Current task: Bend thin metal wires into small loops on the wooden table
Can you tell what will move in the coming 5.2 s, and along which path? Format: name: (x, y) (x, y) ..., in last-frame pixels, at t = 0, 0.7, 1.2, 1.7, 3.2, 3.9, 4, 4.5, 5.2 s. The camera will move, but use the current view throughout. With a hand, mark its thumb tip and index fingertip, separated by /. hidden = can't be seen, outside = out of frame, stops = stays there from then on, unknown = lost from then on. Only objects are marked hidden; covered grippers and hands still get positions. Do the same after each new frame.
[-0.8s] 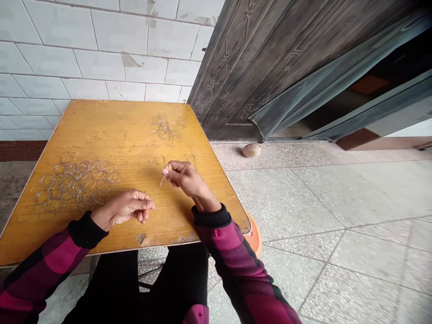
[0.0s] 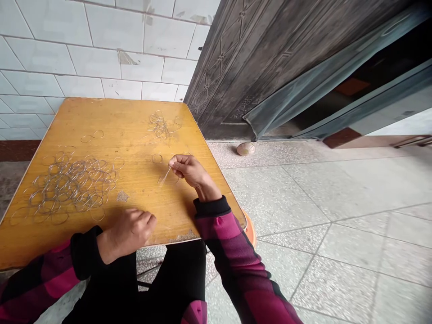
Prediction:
thin metal wire: (165, 175) (151, 189) (151, 188) (146, 186) (149, 183) (176, 186) (187, 188) (205, 202) (189, 191)
left hand: (148, 219)/(151, 227) (139, 179)/(137, 186) (136, 175)/(134, 181) (136, 174)/(134, 179) (139, 175)/(139, 179) (155, 208)/(155, 214) (153, 205)/(153, 211) (152, 205)/(152, 210) (141, 189)/(141, 192)
right hand: (167, 163)/(175, 170) (150, 188)/(153, 190) (144, 183)/(150, 187) (145, 178)/(144, 178) (149, 171)/(151, 178) (176, 166)/(176, 171) (186, 170)/(186, 175) (197, 180)/(201, 185) (205, 187)/(200, 189)

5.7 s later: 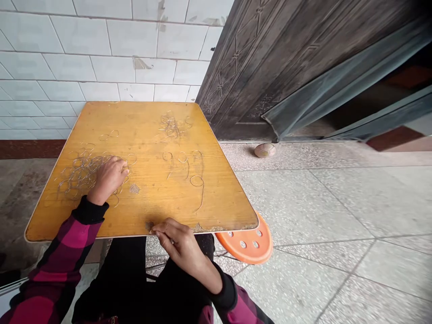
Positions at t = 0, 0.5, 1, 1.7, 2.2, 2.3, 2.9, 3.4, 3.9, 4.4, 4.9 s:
thin metal wire: hidden hidden (125, 161) (133, 164) (126, 166) (127, 164) (128, 158) (129, 152) (135, 164) (138, 174) (139, 175)
tangled bunch of metal wires: (116, 183) (118, 178) (115, 178) (115, 179) (114, 176) (114, 177) (114, 183) (110, 163) stops
left hand: (126, 171)/(127, 172) (123, 158)/(126, 160) (125, 156)/(125, 159) (129, 162)/(128, 153) (118, 154)/(113, 146) (118, 154)/(114, 148) (124, 159)/(125, 160) (117, 174)/(121, 159) (135, 175)/(134, 180) (137, 171)/(136, 181) (138, 173)/(136, 179)
right hand: (158, 232)/(150, 234) (152, 194)/(147, 195) (127, 153)/(130, 154) (143, 152)/(145, 152) (136, 159)/(139, 155) (139, 158)/(141, 154) (133, 155)/(138, 154) (147, 149)/(149, 151) (139, 158)/(140, 162) (143, 160)/(136, 162) (140, 160)/(134, 160)

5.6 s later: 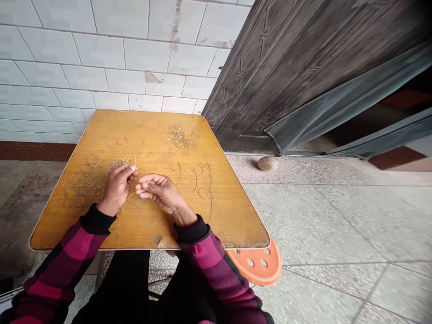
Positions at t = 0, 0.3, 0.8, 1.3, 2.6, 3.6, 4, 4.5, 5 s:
thin metal wire: (134, 184) (130, 169) (144, 176) (159, 197) (170, 201) (187, 190) (197, 200) (170, 204) (162, 203)
left hand: (137, 168)/(135, 171) (135, 167)/(133, 169) (146, 174)/(147, 180) (162, 186)/(161, 197) (173, 209)/(167, 214) (172, 217)/(170, 225) (166, 207)/(166, 214) (170, 203)/(171, 210) (171, 203)/(168, 206)
right hand: (143, 184)/(140, 181) (138, 210)/(128, 207) (159, 190)/(158, 178) (162, 190)/(160, 184) (170, 200)/(175, 206) (193, 193)/(197, 196) (202, 193)/(204, 196) (173, 205)/(174, 208) (171, 198)/(172, 202)

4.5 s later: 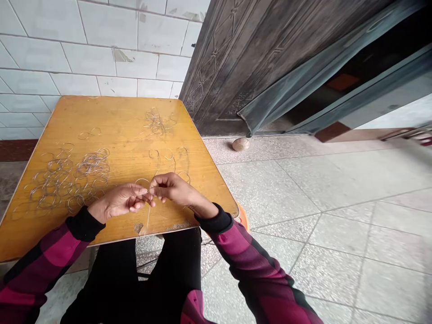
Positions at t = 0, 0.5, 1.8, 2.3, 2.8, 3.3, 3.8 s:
thin metal wire: (147, 192) (138, 193) (141, 192) (145, 191) (144, 186) (154, 183) (169, 194)
left hand: (146, 191)/(149, 198) (147, 191)/(146, 195) (147, 183)/(147, 184) (143, 181)/(138, 190) (140, 173)/(141, 181) (153, 197)/(150, 202) (154, 198)/(153, 203)
right hand: (149, 193)/(151, 196) (146, 186)/(149, 189) (143, 189)/(149, 193) (148, 190)/(155, 193) (148, 185)/(155, 189) (162, 175)/(166, 182) (165, 184)/(172, 191)

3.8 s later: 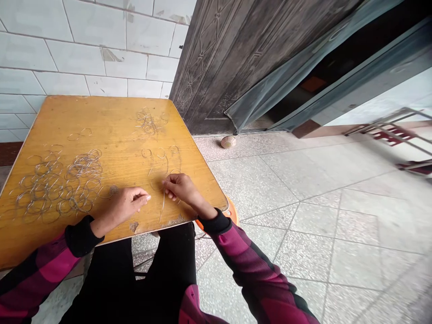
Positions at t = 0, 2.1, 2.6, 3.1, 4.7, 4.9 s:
right hand: (159, 182)/(166, 189) (200, 239)/(192, 226) (195, 216)/(195, 196) (168, 194)/(177, 166) (141, 188)/(134, 177) (133, 183)/(126, 173)

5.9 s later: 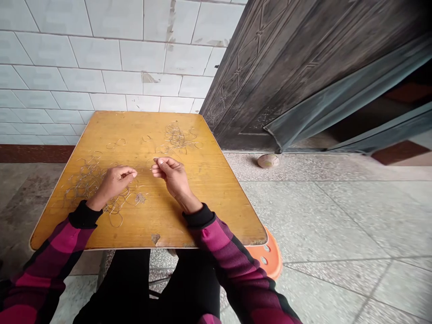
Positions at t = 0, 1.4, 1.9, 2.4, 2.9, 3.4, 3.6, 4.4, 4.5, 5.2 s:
thin metal wire: (147, 168) (150, 186) (145, 181) (146, 189) (145, 185) (146, 199) (146, 199) (149, 183) (150, 186) (144, 179)
left hand: (137, 175)/(138, 178) (151, 185)/(146, 195) (142, 176)/(142, 181) (145, 184)/(142, 191) (140, 179)/(141, 183) (150, 194)/(148, 201) (150, 193)/(145, 201) (141, 177)/(138, 170) (143, 182)/(142, 177) (139, 181)/(137, 187)
right hand: (156, 161)/(154, 163) (152, 168)/(151, 180) (148, 178)/(150, 183) (145, 183)/(146, 188) (147, 183)/(147, 184) (146, 190)/(144, 181) (146, 185)/(145, 177) (145, 185)/(147, 186) (145, 190)/(146, 190) (149, 177)/(150, 177)

